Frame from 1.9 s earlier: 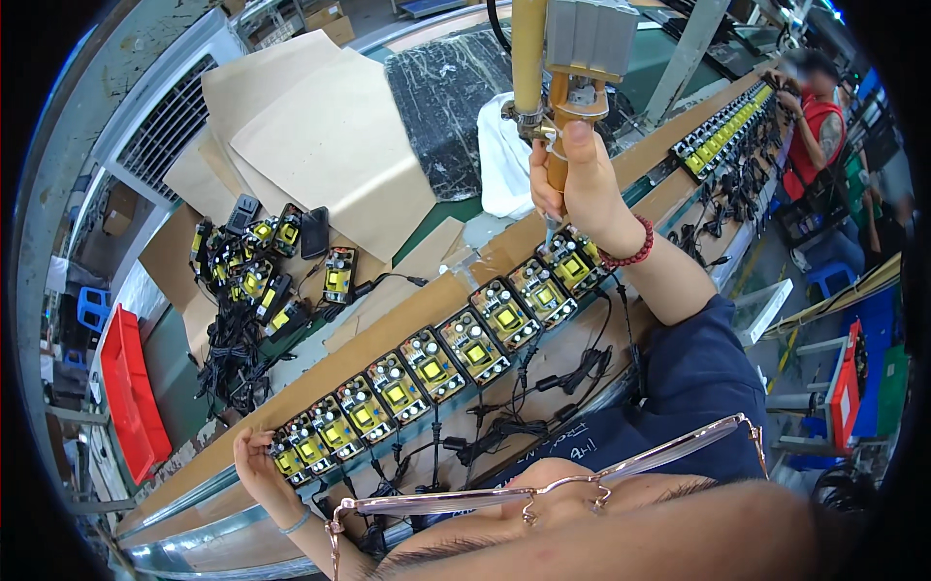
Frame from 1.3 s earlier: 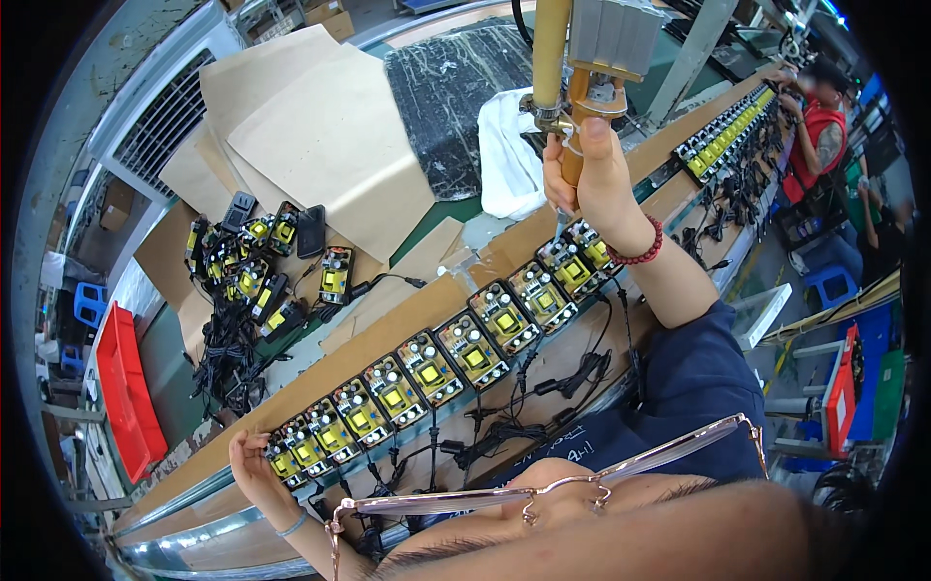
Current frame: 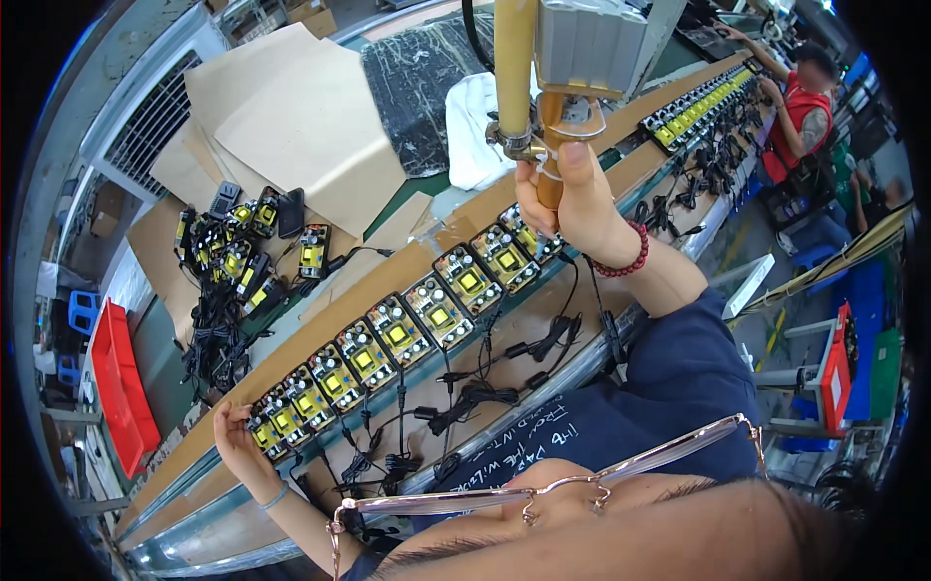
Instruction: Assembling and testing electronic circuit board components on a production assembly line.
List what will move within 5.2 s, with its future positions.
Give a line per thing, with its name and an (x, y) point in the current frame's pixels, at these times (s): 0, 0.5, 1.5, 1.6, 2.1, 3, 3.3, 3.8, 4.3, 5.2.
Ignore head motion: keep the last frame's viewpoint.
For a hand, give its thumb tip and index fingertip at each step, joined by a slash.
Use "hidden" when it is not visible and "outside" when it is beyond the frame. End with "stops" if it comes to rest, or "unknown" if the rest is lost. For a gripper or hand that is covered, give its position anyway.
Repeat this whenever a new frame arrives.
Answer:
amber glue dispenser gun: (560, 142) (571, 115) (564, 127) (566, 126) (572, 120) (584, 64) (569, 64) (563, 70) (572, 72) (582, 75)
adapter circuit board with cable: (266, 434) (264, 432) (327, 416) (327, 416) (327, 416) (320, 397) (322, 393) (319, 387) (319, 383) (321, 376)
adapter circuit board with cable: (285, 420) (285, 420) (285, 420) (285, 420) (285, 420) (342, 371) stops
adapter circuit board with cable: (307, 402) (307, 402) (307, 402) (307, 402) (307, 402) (372, 348) (381, 344) stops
adapter circuit board with cable: (335, 381) (335, 381) (335, 381) (335, 381) (335, 381) (406, 323) (414, 318) stops
adapter circuit board with cable: (365, 357) (365, 357) (365, 357) (365, 357) (393, 336) (442, 298) (449, 292) stops
adapter circuit board with cable: (397, 331) (397, 331) (397, 331) (397, 331) (397, 331) (476, 271) (484, 267) stops
adapter circuit board with cable: (438, 312) (438, 312) (505, 317) (504, 317) (486, 270) (511, 246) stops
adapter circuit board with cable: (468, 280) (468, 280) (468, 280) (468, 280) (468, 280) (542, 226) stops
adapter circuit board with cable: (503, 259) (503, 259) (503, 259) (503, 259) (503, 259) (570, 206) stops
left hand: (218, 416)/(230, 401) (223, 414)/(232, 402) (525, 295)/(498, 275) (525, 293)/(496, 277) (474, 224)/(452, 233) (245, 362)/(285, 333) (251, 367)/(287, 338) (248, 375)/(283, 351) (249, 380)/(283, 359) (246, 393)/(285, 374)
right hand: (567, 130)/(515, 175) (576, 104)/(491, 137) (558, 125)/(535, 180) (561, 125)/(534, 179) (575, 75)/(514, 126) (611, 41)/(532, 81) (589, 53)/(533, 94) (578, 56)/(537, 104) (597, 57)/(543, 92) (603, 66)/(545, 104)

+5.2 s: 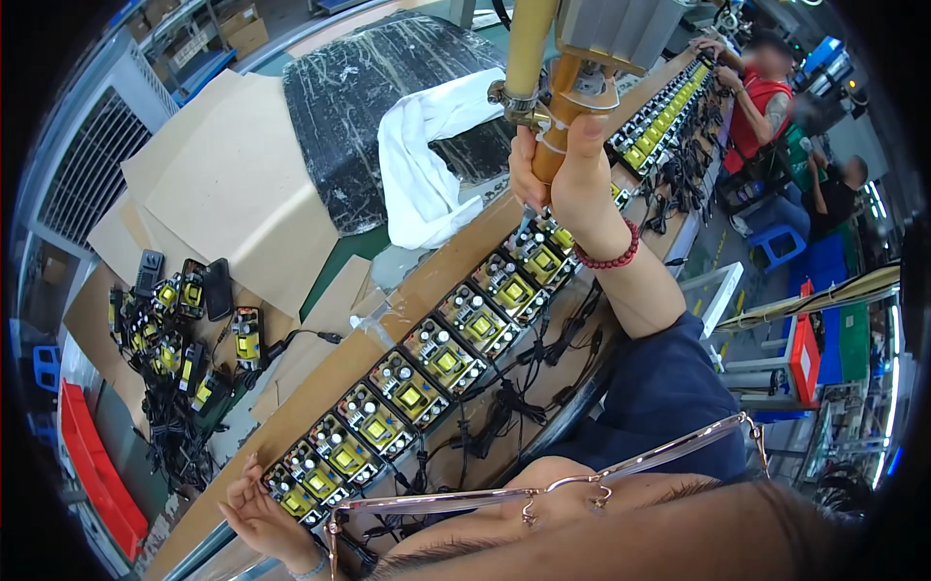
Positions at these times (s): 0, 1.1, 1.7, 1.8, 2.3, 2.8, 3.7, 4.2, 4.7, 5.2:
amber glue dispenser gun: (564, 116) (533, 157) (514, 153) (516, 150) (527, 140) (530, 129) (581, 232) (554, 222) (596, 202) (530, 196)
adapter circuit board with cable: (292, 497) (294, 497) (294, 500) (294, 499) (294, 499) (295, 499) (290, 494) (289, 492) (316, 472) (325, 478)
adapter circuit board with cable: (317, 478) (317, 478) (317, 478) (317, 478) (317, 478) (317, 478) (317, 478) (317, 478) (341, 445) (350, 451)
adapter circuit board with cable: (345, 453) (345, 453) (345, 453) (345, 453) (345, 453) (345, 453) (345, 453) (345, 453) (372, 414) (376, 417)
adapter circuit board with cable: (375, 424) (375, 424) (375, 424) (375, 424) (375, 424) (375, 424) (375, 424) (375, 424) (406, 385) (411, 387)
adapter circuit board with cable: (409, 392) (409, 392) (409, 392) (409, 392) (409, 392) (409, 392) (409, 392) (409, 392) (441, 352) (448, 354)
adapter circuit board with cable: (444, 357) (444, 357) (444, 357) (444, 357) (444, 357) (444, 357) (444, 357) (444, 357) (478, 319) (483, 319)
adapter circuit board with cable: (479, 322) (479, 322) (479, 322) (479, 322) (479, 322) (479, 322) (479, 322) (479, 322) (528, 302) (529, 306)
left hand: (222, 509)/(254, 487) (223, 504)/(255, 490) (224, 504)/(256, 491) (226, 503)/(257, 490) (225, 505)/(258, 492) (223, 505)/(255, 489) (217, 491)/(244, 473) (217, 488)/(245, 469) (246, 455)/(282, 440) (280, 453)/(295, 439)
right hand: (602, 112)/(509, 150) (558, 137)/(442, 180) (546, 134)/(446, 185) (546, 129)/(449, 180) (582, 130)/(477, 181) (566, 117)/(473, 164) (612, 215)/(513, 286) (573, 218)/(511, 280) (673, 204)/(480, 213) (592, 186)/(451, 207)

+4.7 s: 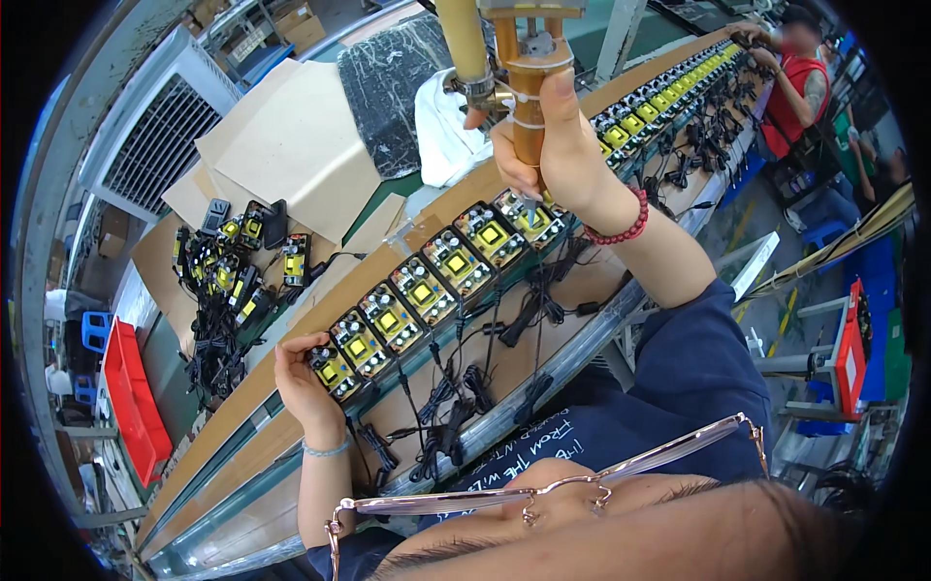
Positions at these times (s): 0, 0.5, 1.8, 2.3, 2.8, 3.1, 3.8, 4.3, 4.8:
amber glue dispenser gun: (529, 87) (498, 102) (505, 99) (507, 100) (518, 92) (499, 95) (538, 118) (541, 122) (516, 59)
left hand: (274, 349)/(309, 340) (302, 339)/(320, 333) (624, 294)/(621, 280) (523, 394)/(517, 379) (453, 386)/(471, 332) (404, 422)/(404, 384) (740, 501)/(748, 501) (737, 487)/(745, 486) (610, 417)/(615, 394)
right hand: (566, 66)/(461, 115) (525, 78)/(451, 124) (531, 58)/(463, 116) (536, 69)/(466, 118) (539, 68)/(470, 107) (531, 69)/(460, 111) (578, 97)/(477, 138) (581, 96)/(484, 144) (568, 21)/(449, 82)

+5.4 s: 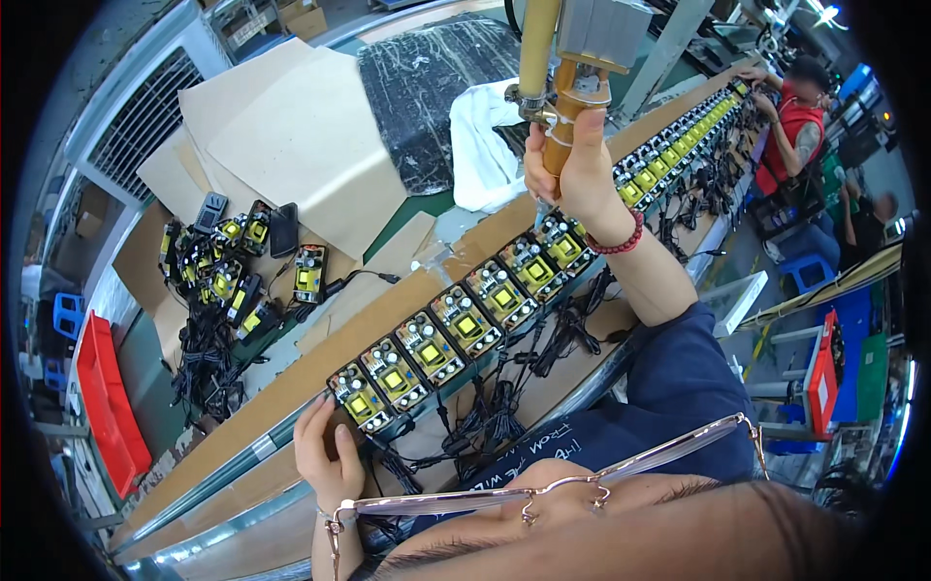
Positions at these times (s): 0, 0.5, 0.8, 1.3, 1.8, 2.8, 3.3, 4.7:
amber glue dispenser gun: (567, 119) (576, 114) (582, 111) (587, 103) (575, 99) (545, 130) (571, 128) (601, 147)
adapter circuit board with cable: (359, 399) (361, 400) (363, 404) (358, 402) (359, 395) (376, 378) (382, 382) (374, 385)
left hand: (343, 429)/(332, 406) (347, 434)/(338, 411) (348, 435)/(341, 415) (341, 433)/(337, 415) (365, 445)/(346, 413) (388, 427)/(373, 398) (394, 434)/(380, 405) (388, 435)/(374, 405)
right hand: (604, 106)/(525, 141) (612, 101)/(534, 136) (622, 101)/(544, 135) (616, 95)/(549, 129) (613, 84)/(525, 111) (584, 121)/(514, 160) (612, 118)/(534, 152) (648, 135)/(522, 161)

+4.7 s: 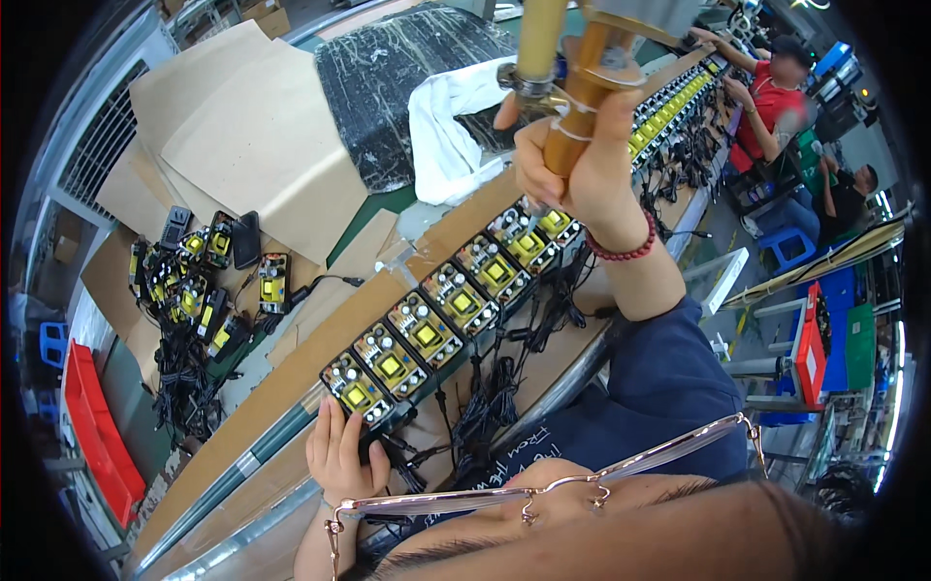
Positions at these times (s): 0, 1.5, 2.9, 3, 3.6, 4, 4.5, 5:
amber glue dispenser gun: (582, 105) (574, 162) (524, 95) (525, 95) (540, 86) (544, 81) (542, 91) (493, 137)
adapter circuit board with cable: (355, 391) (384, 359) (396, 359) stops
left hand: (375, 444)/(356, 412) (410, 418)/(382, 378) (421, 419)/(399, 382) (421, 419)/(400, 382) (419, 418)/(399, 381) (419, 421)/(400, 384) stops
right hand: (633, 85)/(495, 130) (618, 151)/(496, 166) (569, 81)/(496, 138) (570, 81)/(497, 138) (579, 71)/(512, 126) (578, 74)/(510, 122) (596, 70)/(459, 111) (563, 106)/(441, 170)

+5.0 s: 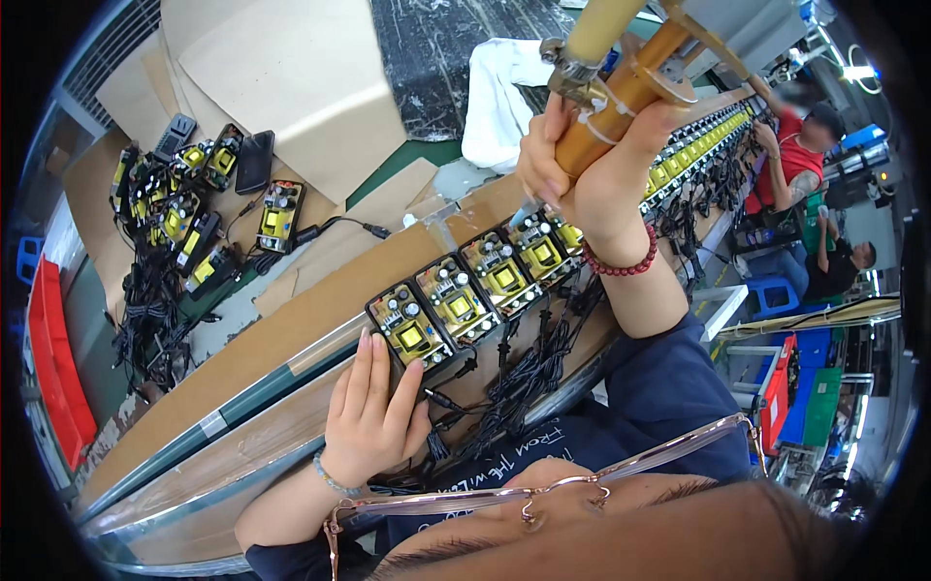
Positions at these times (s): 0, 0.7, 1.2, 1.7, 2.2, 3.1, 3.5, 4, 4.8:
amber glue dispenser gun: (608, 113) (624, 99) (624, 93) (695, 163) (666, 181) (695, 182) (672, 234) (635, 216) (588, 122)
adapter circuit board with cable: (409, 330) (407, 332) (405, 334) (399, 326) (401, 325) (405, 321) (418, 314) (418, 312) (428, 316)
right hand: (695, 111)/(529, 129) (703, 97)/(561, 119) (672, 82)/(548, 108) (767, 169)/(580, 142) (725, 191)/(571, 195) (759, 167)/(588, 158) (765, 239)/(547, 213) (717, 219)/(511, 206) (686, 123)/(496, 121)

